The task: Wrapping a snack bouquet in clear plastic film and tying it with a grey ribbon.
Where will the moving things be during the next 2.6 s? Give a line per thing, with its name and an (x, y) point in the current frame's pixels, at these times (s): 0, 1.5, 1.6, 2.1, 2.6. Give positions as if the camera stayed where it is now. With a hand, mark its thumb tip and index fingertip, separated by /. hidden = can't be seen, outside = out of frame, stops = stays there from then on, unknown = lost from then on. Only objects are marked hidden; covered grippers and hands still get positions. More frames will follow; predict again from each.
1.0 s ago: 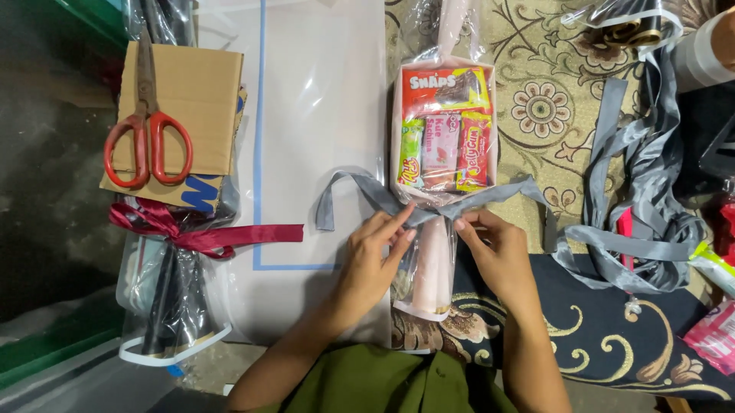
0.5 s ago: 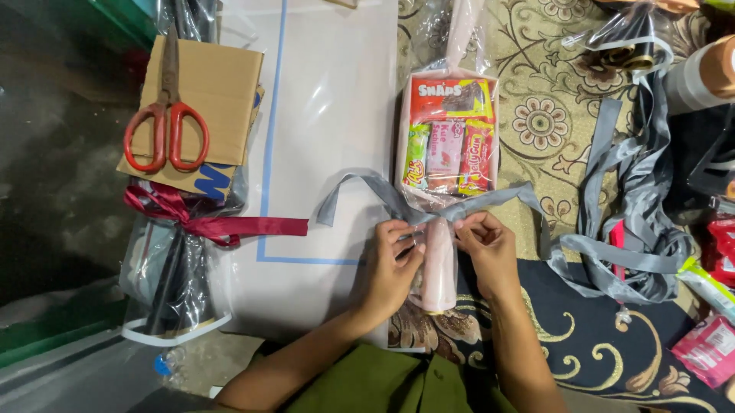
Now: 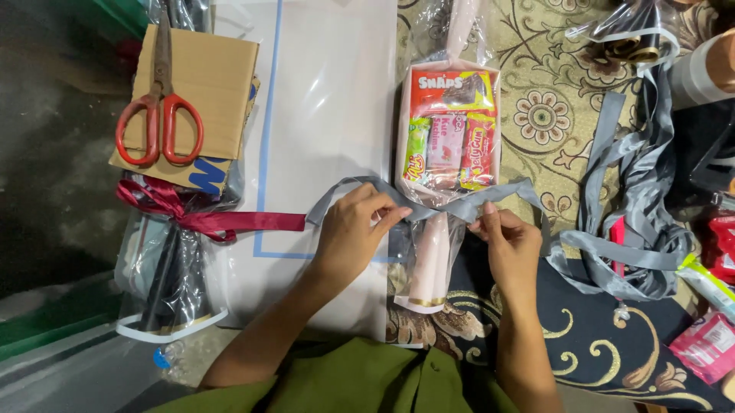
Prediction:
grey ribbon piece: (439, 210) (440, 205) (441, 209) (445, 207) (446, 190)
left hand: (407, 215)/(398, 216) (383, 185)/(383, 178) (389, 185)/(377, 186) (413, 241)/(416, 228) (422, 233)/(428, 202)
right hand: (485, 203)/(472, 230) (489, 211)/(497, 199) (484, 217)/(498, 208) (453, 227)/(448, 225) (452, 232)/(453, 198)

